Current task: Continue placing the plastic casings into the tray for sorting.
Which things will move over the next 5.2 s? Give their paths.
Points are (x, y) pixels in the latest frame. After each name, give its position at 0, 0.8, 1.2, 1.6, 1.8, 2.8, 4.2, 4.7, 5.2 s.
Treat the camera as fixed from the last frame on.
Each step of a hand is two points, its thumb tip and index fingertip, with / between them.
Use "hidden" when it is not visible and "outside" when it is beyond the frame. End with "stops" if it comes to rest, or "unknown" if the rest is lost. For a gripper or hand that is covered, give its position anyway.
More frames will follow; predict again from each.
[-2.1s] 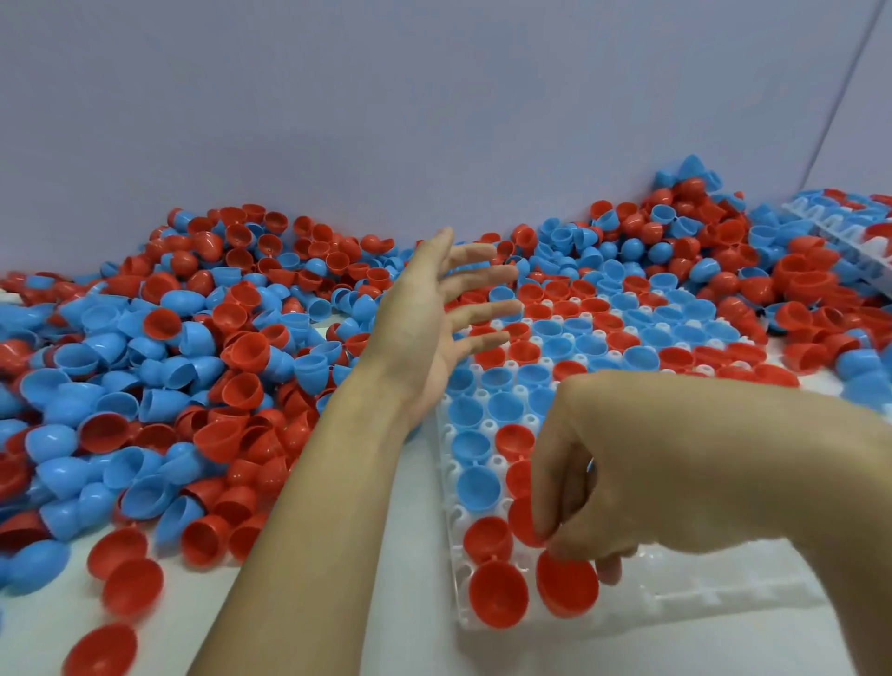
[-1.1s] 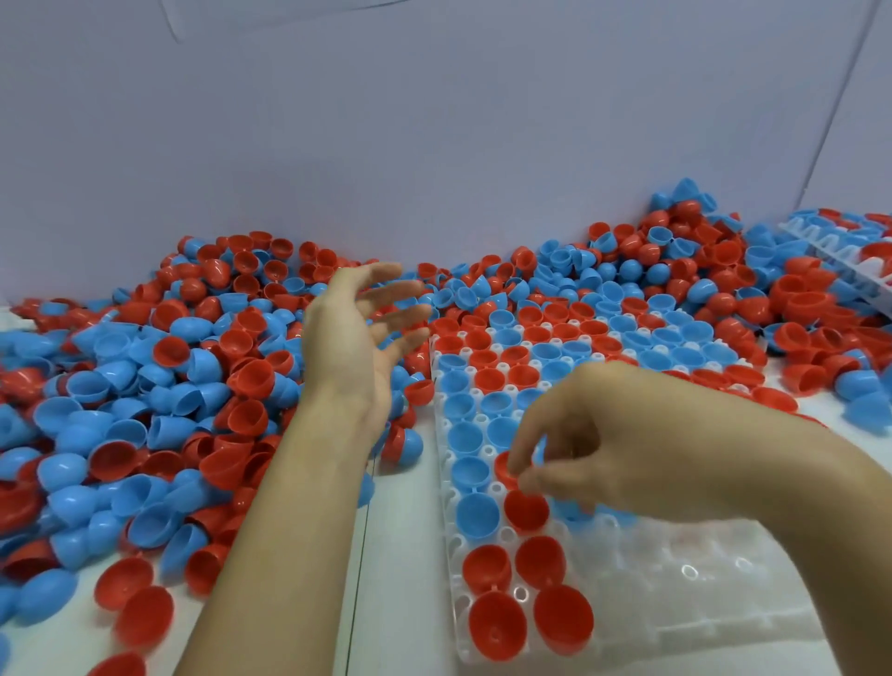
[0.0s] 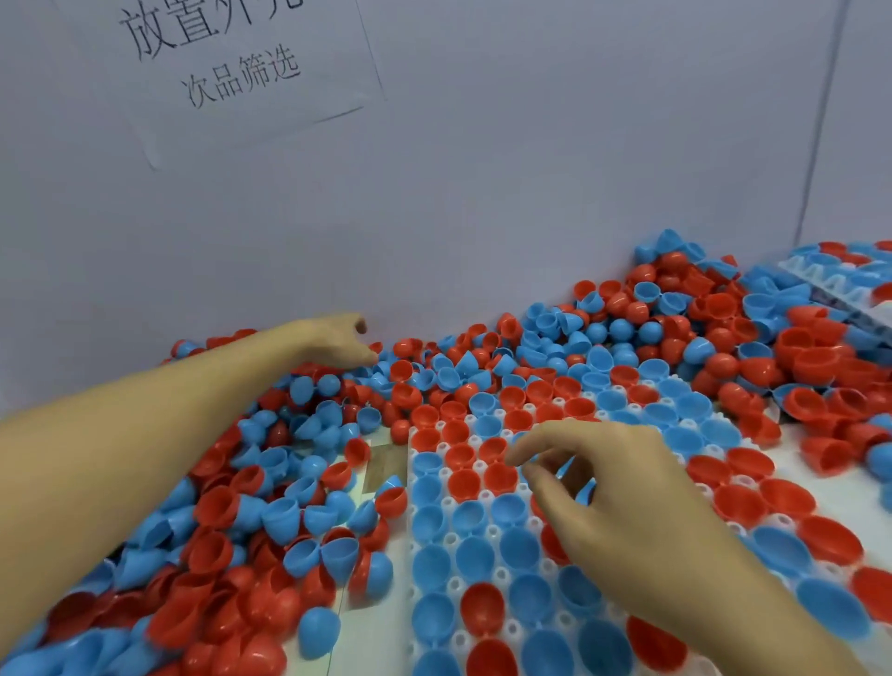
bunch of red and blue casings: hidden hidden hidden hidden hidden (279, 372) (361, 440) (369, 429) (301, 438)
red hinged plastic casing: hidden hidden hidden hidden hidden hidden (450, 443) (448, 445) (448, 417)
left hand: (374, 360)/(363, 333) (518, 350)/(502, 328) (426, 348)/(388, 346) (453, 375)/(413, 348) (424, 382)/(416, 360) (290, 338)/(291, 345) (343, 415)/(358, 406) (354, 402)/(360, 383) (295, 410)/(281, 394)
right hand: (524, 463)/(498, 472) (528, 468)/(503, 470) (521, 471)/(499, 480) (523, 472)/(504, 483) (520, 469)/(501, 480) (508, 477)/(483, 492) (458, 441)/(469, 452) (452, 453)/(447, 481) (464, 421)/(455, 431)

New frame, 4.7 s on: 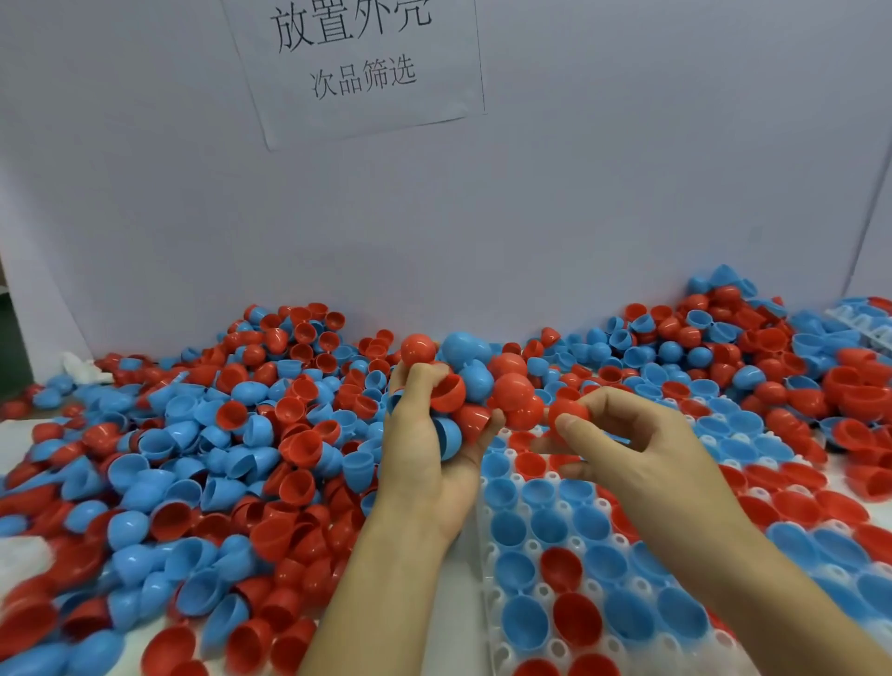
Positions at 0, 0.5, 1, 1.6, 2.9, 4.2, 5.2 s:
bunch of red and blue casings: (468, 390) (397, 394) (491, 398) (500, 408) (503, 403) (472, 446) (478, 445)
red hinged plastic casing: (546, 410) (558, 381) (556, 369) (566, 394) (592, 422) (607, 444) outside
left hand: (463, 362)/(460, 351) (399, 366)/(383, 353) (517, 358)/(519, 353) (539, 368)/(531, 360) (584, 449)/(578, 378) (492, 413)/(468, 385) (497, 408)/(487, 385)
right hand: (555, 415)/(548, 438) (575, 384)/(561, 395) (580, 383)/(555, 391) (571, 397)/(554, 370) (591, 401)/(578, 418) (608, 470)/(586, 443) (598, 512)/(572, 516)

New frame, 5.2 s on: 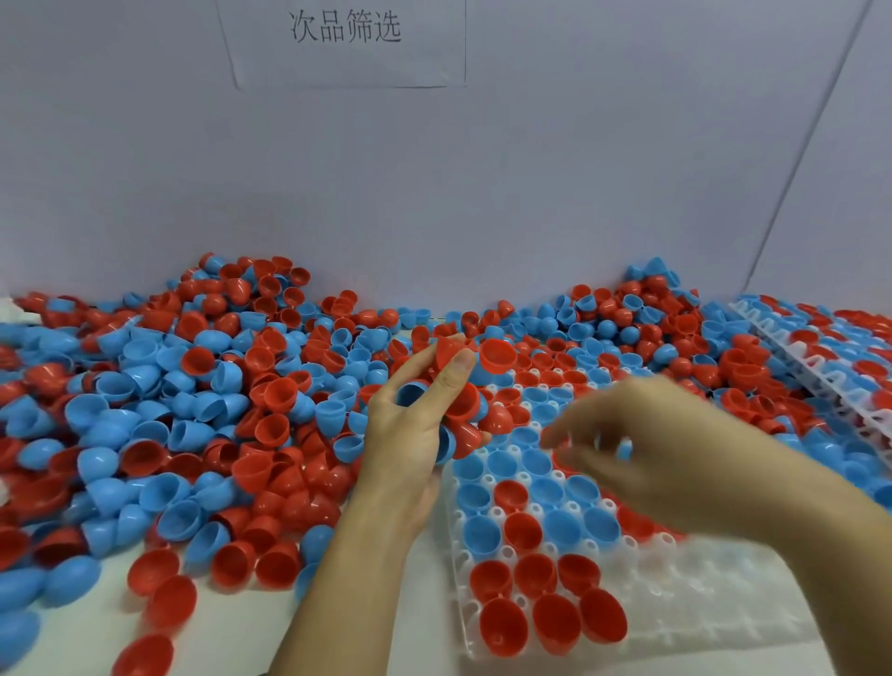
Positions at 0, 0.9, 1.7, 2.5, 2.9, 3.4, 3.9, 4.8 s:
bunch of red and blue casings: (453, 393) (457, 387) (461, 391) (458, 395) (464, 406) (469, 405) (476, 410) (474, 415)
red hinged plastic casing: (478, 355) (621, 480) (634, 586) stops
blue hinged plastic casing: hidden hidden hidden (510, 361) (520, 340) (504, 362) (512, 372) (509, 352)
left hand: (475, 360)/(460, 343) (502, 379)/(489, 336) (489, 364)/(479, 334) (466, 360)/(464, 329) (482, 357)/(478, 345) (490, 358)/(494, 345) (501, 369)/(507, 355) (504, 366)/(501, 350)
right hand: (550, 446)/(529, 449) (609, 473)/(609, 478) (620, 559)/(601, 543) (513, 367)/(507, 352) (526, 361)/(531, 339) (509, 378)/(504, 361) (508, 372)/(494, 355) (527, 353)/(508, 377)

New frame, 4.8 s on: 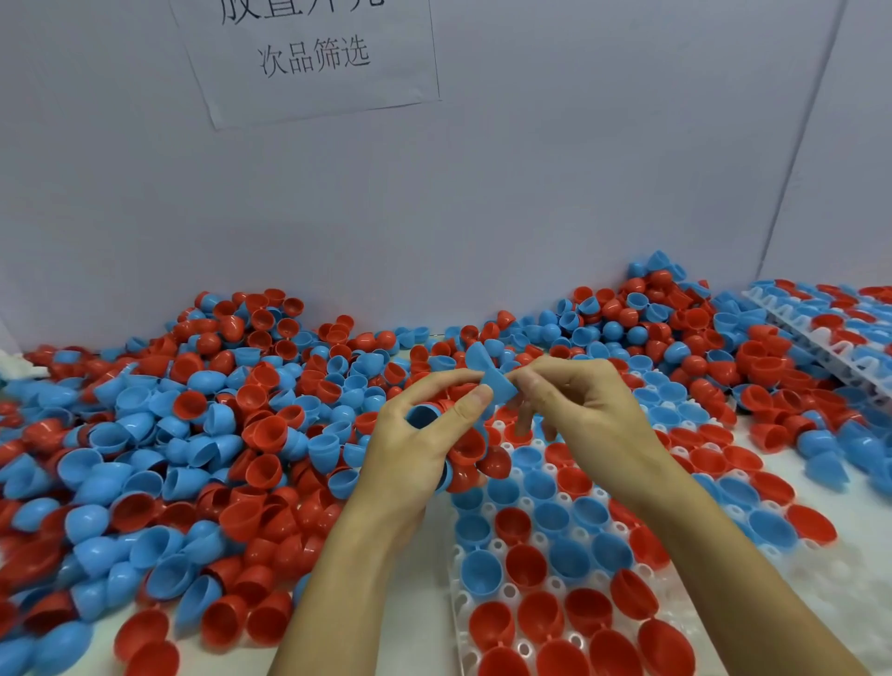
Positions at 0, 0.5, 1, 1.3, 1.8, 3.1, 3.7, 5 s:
bunch of red and blue casings: (463, 443) (474, 454) (471, 466) (470, 458) (488, 449) (481, 445) (464, 427) (462, 433)
blue hinged plastic casing: (489, 376) (515, 391) (699, 554) (689, 619) stops
red hinged plastic casing: hidden hidden hidden hidden hidden (495, 377) (516, 395) (738, 611)
left hand: (490, 389)/(488, 371) (498, 403)/(506, 385) (488, 412)/(491, 392) (487, 407)/(490, 387) (501, 403)/(509, 375) (503, 398)/(483, 366) (505, 415)/(510, 365) (466, 386)/(460, 366)
right hand: (516, 372)/(497, 399) (523, 396)/(514, 383) (689, 543)/(672, 541) (669, 617)/(648, 585) (546, 420)/(532, 387) (519, 375)/(511, 378) (519, 379)/(514, 403) (728, 562)/(680, 545)

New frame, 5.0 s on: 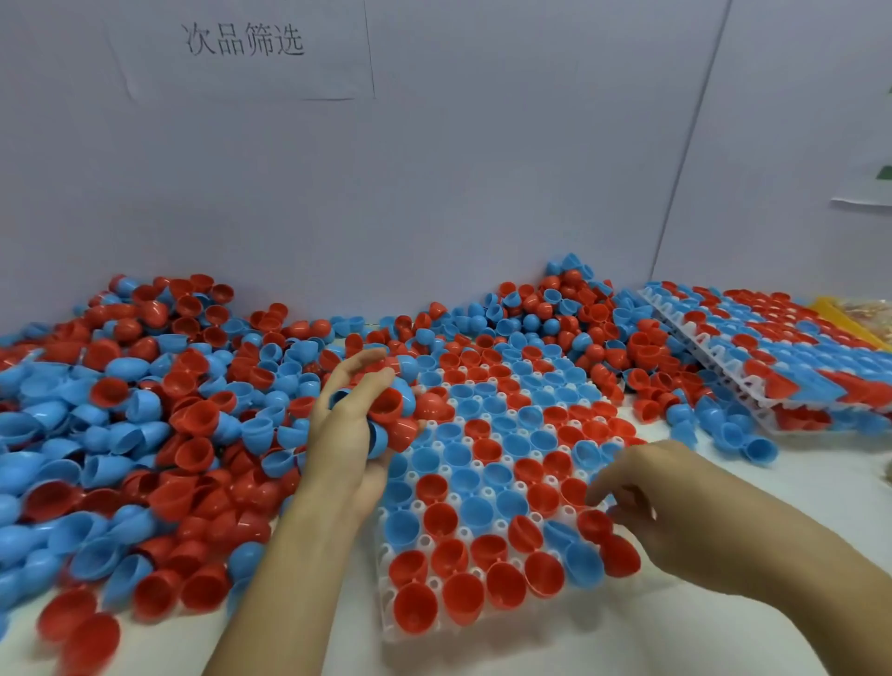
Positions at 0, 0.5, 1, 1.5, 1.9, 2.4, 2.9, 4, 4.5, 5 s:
bunch of red and blue casings: (390, 411) (395, 406) (384, 404) (382, 403) (389, 415) (395, 415) (394, 411) (385, 409) (373, 417) (379, 419)
red hinged plastic casing: hidden (425, 409) (420, 373) (406, 352) (410, 356) (584, 413) (637, 538) hidden hidden (635, 528)
blue plastic half shell: hidden hidden hidden hidden hidden hidden hidden (421, 369) (545, 291) outside
left hand: (395, 370)/(390, 352) (400, 371)/(402, 349) (391, 358)/(395, 354) (394, 344)/(422, 358) (405, 357)/(424, 366) (413, 364)/(427, 360) (407, 365)/(421, 358) (395, 367)/(409, 363) (389, 369)/(391, 371) (389, 380)/(394, 377)
right hand: (600, 505)/(567, 496) (438, 404)/(432, 389) (443, 347)/(427, 355) (430, 329)/(415, 298) (412, 361)/(408, 345) (581, 413)/(566, 406) (630, 535)/(610, 520) (424, 366)/(426, 368) (556, 292)/(550, 295) (487, 408)/(439, 391)

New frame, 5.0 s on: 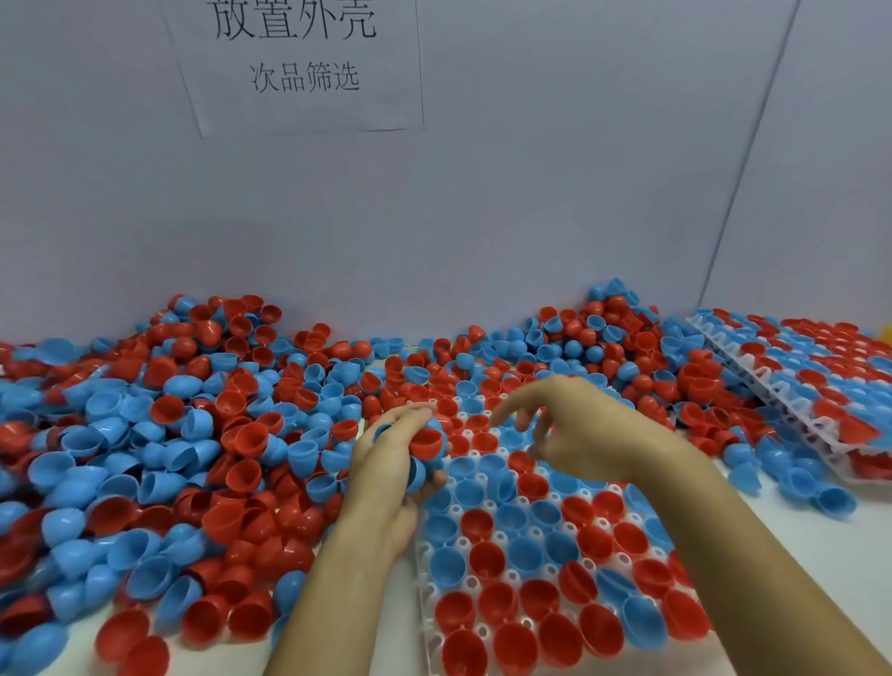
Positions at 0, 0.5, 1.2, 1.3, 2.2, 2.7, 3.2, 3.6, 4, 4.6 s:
bunch of red and blue casings: (422, 449) (417, 445) (427, 448) (429, 458) (427, 426) (434, 423) (455, 427) (463, 432) (467, 443) (313, 347)
blue plastic half shell: (503, 486) (687, 342) hidden hidden hidden hidden hidden hidden hidden hidden
blue hinged plastic casing: hidden hidden hidden hidden (460, 398) (549, 397) (740, 583) stops
red hinged plastic casing: hidden hidden hidden hidden hidden (444, 390) (468, 394) (471, 397) (485, 393) (777, 524)
left hand: (434, 409)/(439, 405) (427, 402)/(431, 404) (433, 383)/(450, 400) (435, 382)/(460, 406) (468, 403)/(449, 393) (435, 390)/(433, 385) (456, 397)/(454, 392) (457, 389)/(469, 391) (492, 408)/(482, 400) (322, 325)/(328, 319)
right hand: (534, 442)/(484, 422) (668, 351)/(666, 338) (434, 437)/(423, 418) (445, 429)/(433, 429) (450, 391)/(455, 421) (547, 393)/(544, 407) (740, 583)/(710, 571) (686, 491)/(650, 476) (483, 396)/(481, 380) (781, 522)/(757, 518)

